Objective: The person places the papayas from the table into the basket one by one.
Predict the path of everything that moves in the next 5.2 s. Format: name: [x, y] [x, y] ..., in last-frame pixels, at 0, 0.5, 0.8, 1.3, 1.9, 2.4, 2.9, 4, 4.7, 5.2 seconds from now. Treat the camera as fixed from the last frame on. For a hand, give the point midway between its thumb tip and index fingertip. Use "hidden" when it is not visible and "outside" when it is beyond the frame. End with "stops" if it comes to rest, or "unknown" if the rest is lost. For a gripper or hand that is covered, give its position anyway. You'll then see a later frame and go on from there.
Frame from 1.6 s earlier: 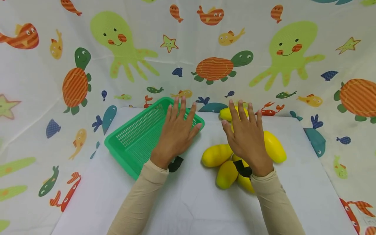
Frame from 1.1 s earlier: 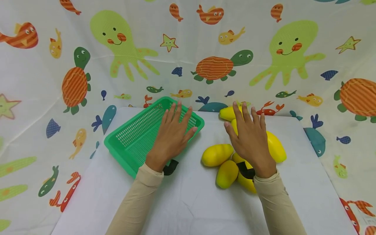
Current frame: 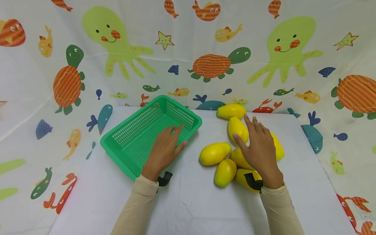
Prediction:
green plastic basket: [152, 135] [152, 135] [152, 135] [152, 135] [151, 135] [152, 136] [154, 136] [158, 137] [160, 137] [161, 139]
left hand: [181, 134] [179, 140] [178, 142] [178, 144] [177, 145] [177, 148] [175, 151] [171, 157] [168, 161] [167, 166]
right hand: [237, 126] [244, 133] [252, 135] [261, 139] [264, 142] [265, 141] [266, 140] [264, 142] [264, 145] [264, 145]

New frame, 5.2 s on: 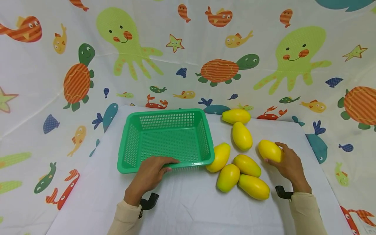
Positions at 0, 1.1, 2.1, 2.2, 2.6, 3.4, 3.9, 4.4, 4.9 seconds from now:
green plastic basket: [167, 141] [170, 146] [171, 149] stops
yellow papaya: [271, 151] [272, 152] [271, 152] [271, 152] [271, 152] [271, 152] [271, 149] [269, 145] [263, 140]
left hand: [172, 168] [169, 177] [170, 176] [169, 173] [158, 157] [132, 140] [126, 138] stops

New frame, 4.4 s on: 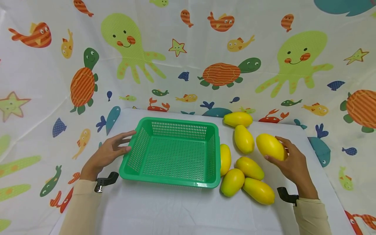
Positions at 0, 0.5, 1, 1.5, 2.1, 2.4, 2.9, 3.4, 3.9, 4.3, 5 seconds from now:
yellow papaya: [271, 148] [266, 143] [256, 139] [244, 138] [229, 140] [223, 142] [214, 145] [205, 149] [197, 155] [192, 159] [190, 163]
right hand: [269, 146] [263, 141] [253, 138] [241, 138] [226, 140] [220, 142] [210, 146] [201, 149] [193, 155] [188, 159] [186, 164]

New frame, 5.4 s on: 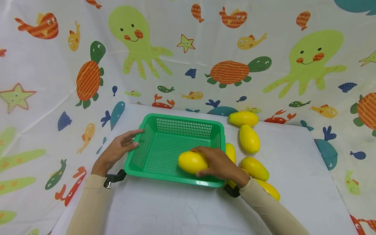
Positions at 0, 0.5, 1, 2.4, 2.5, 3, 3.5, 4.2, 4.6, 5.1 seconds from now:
right hand: [191, 163] [189, 165] [188, 166] [202, 153] [203, 151] [214, 141] [223, 134] [236, 129] [240, 129] [243, 132]

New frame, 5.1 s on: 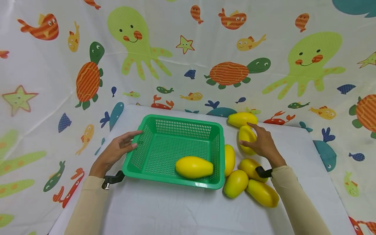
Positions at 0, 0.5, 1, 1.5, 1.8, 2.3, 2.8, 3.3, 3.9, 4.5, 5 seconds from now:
yellow papaya: [248, 140] [248, 140] [247, 140] [248, 144] [247, 144] [245, 141] [241, 137] [235, 134] [227, 134] [218, 134] [210, 134]
right hand: [242, 133] [242, 135] [242, 138] [243, 140] [242, 140] [241, 137] [238, 133] [232, 130] [224, 130] [214, 131] [206, 132]

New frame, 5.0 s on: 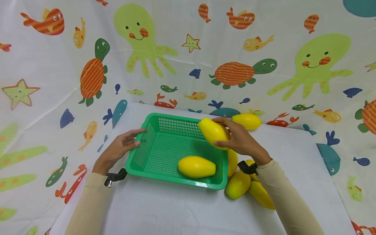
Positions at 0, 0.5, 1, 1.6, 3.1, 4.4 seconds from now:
yellow papaya: [215, 133] [209, 135] [206, 139] [202, 144] [199, 149] [200, 147]
right hand: [210, 132] [205, 134] [201, 138] [197, 144] [193, 149] [206, 140]

